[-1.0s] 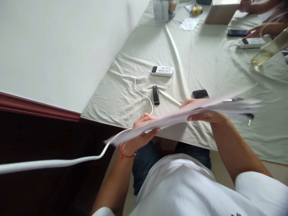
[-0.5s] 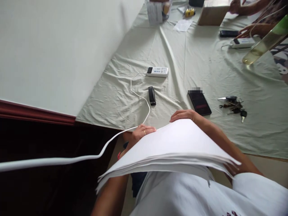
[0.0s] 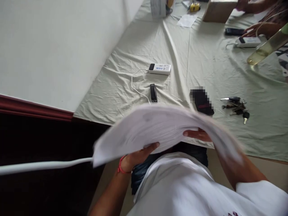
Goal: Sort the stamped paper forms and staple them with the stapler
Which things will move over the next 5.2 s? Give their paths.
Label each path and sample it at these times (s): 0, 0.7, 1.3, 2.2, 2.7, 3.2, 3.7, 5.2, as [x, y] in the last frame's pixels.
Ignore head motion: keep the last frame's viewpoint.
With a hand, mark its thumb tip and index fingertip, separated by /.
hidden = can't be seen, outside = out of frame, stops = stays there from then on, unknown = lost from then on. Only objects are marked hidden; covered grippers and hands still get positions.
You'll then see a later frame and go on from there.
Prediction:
stack of printed paper forms: [166, 129] [173, 129] [177, 129] [172, 127] [179, 131] [191, 98] [181, 120] [166, 134]
left hand: [159, 143]/[160, 137] [163, 135]/[166, 134] [156, 131]/[161, 132] [154, 130]/[159, 131] [159, 131]/[159, 129] [167, 122]/[167, 119] [164, 123]/[159, 122] [148, 135]/[155, 138]
right hand: [185, 134]/[177, 129] [182, 119]/[183, 125] [183, 119]/[184, 124] [180, 115]/[182, 118] [190, 118]/[191, 120] [217, 108]/[212, 104] [201, 112]/[192, 105] [145, 90]/[147, 82]

